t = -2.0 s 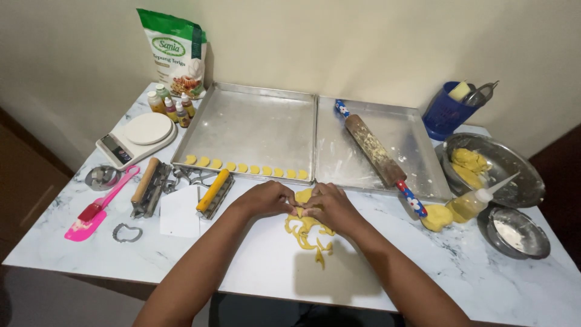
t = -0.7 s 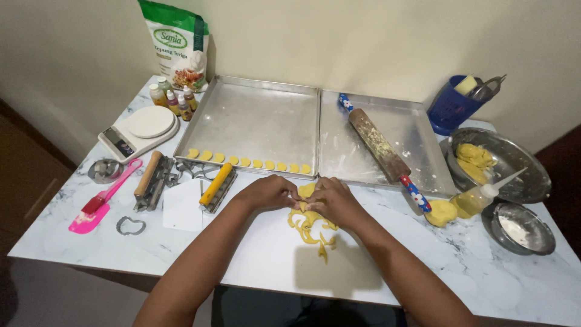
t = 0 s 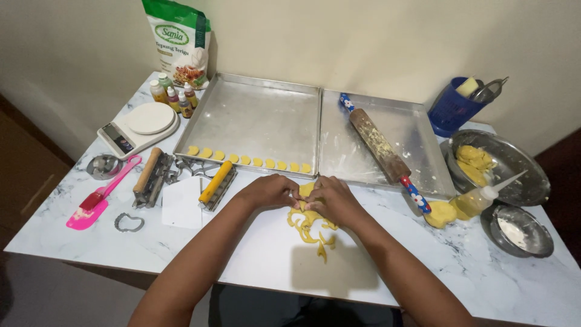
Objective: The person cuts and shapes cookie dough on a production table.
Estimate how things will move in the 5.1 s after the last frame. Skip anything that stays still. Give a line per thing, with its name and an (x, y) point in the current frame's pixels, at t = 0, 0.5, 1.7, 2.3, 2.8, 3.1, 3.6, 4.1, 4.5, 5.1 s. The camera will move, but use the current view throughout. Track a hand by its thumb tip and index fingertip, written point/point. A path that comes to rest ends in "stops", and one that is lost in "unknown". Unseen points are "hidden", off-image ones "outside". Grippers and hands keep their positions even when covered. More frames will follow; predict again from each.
small metal star cookie cutter: (301, 203) (301, 203) (302, 202) (302, 202) (301, 197) (289, 182) (283, 182) stops
left hand: (299, 210)/(297, 201) (298, 209)/(296, 201) (297, 207)/(300, 198) (297, 205)/(299, 198) (296, 200)/(297, 193) (284, 186)/(281, 179) (279, 182)/(279, 176) (292, 187)/(288, 186) (293, 201)/(289, 202) (297, 206)/(292, 203)
right hand: (307, 210)/(307, 203) (306, 210)/(306, 203) (308, 210)/(305, 198) (309, 208)/(305, 199) (311, 200)/(306, 193) (322, 200)/(308, 196) (324, 201)/(306, 197) (311, 202)/(300, 200) stops

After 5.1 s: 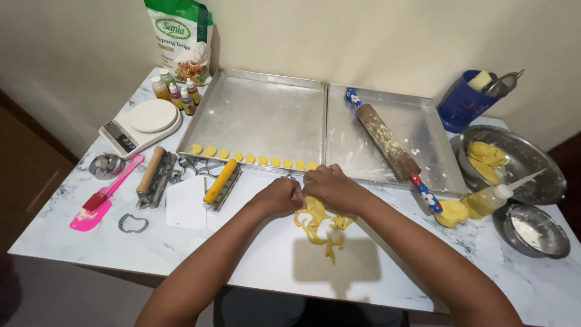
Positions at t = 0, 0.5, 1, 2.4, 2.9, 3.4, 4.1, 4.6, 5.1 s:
right hand: (315, 198)/(305, 196) (318, 199)/(304, 198) (319, 197)/(308, 196) (345, 197)/(335, 187) (351, 198)/(338, 189) stops

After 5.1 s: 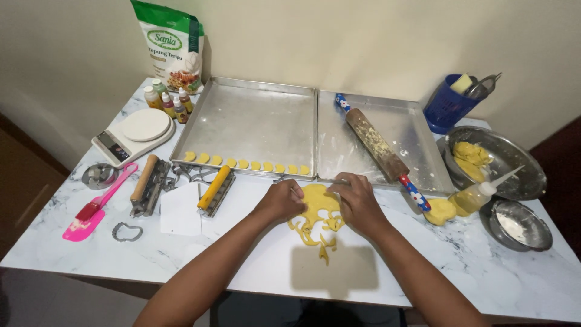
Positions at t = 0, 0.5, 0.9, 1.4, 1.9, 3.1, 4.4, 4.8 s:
star-shaped yellow dough piece: (300, 200) (319, 186) (326, 187) (326, 186) (324, 192) (327, 189) stops
left hand: (306, 208)/(299, 198) (315, 189)/(317, 182) (319, 190)/(323, 182) (322, 194)/(322, 183) (322, 195)/(323, 190) (320, 197)/(320, 191) (322, 192)/(324, 185) (318, 189)/(321, 182)
right hand: (344, 199)/(330, 190) (325, 201)/(328, 183) (332, 193)/(333, 184) (330, 193)/(329, 183) (330, 196)/(328, 189) (330, 194)/(329, 182) (329, 196)/(331, 183) (329, 200)/(330, 183)

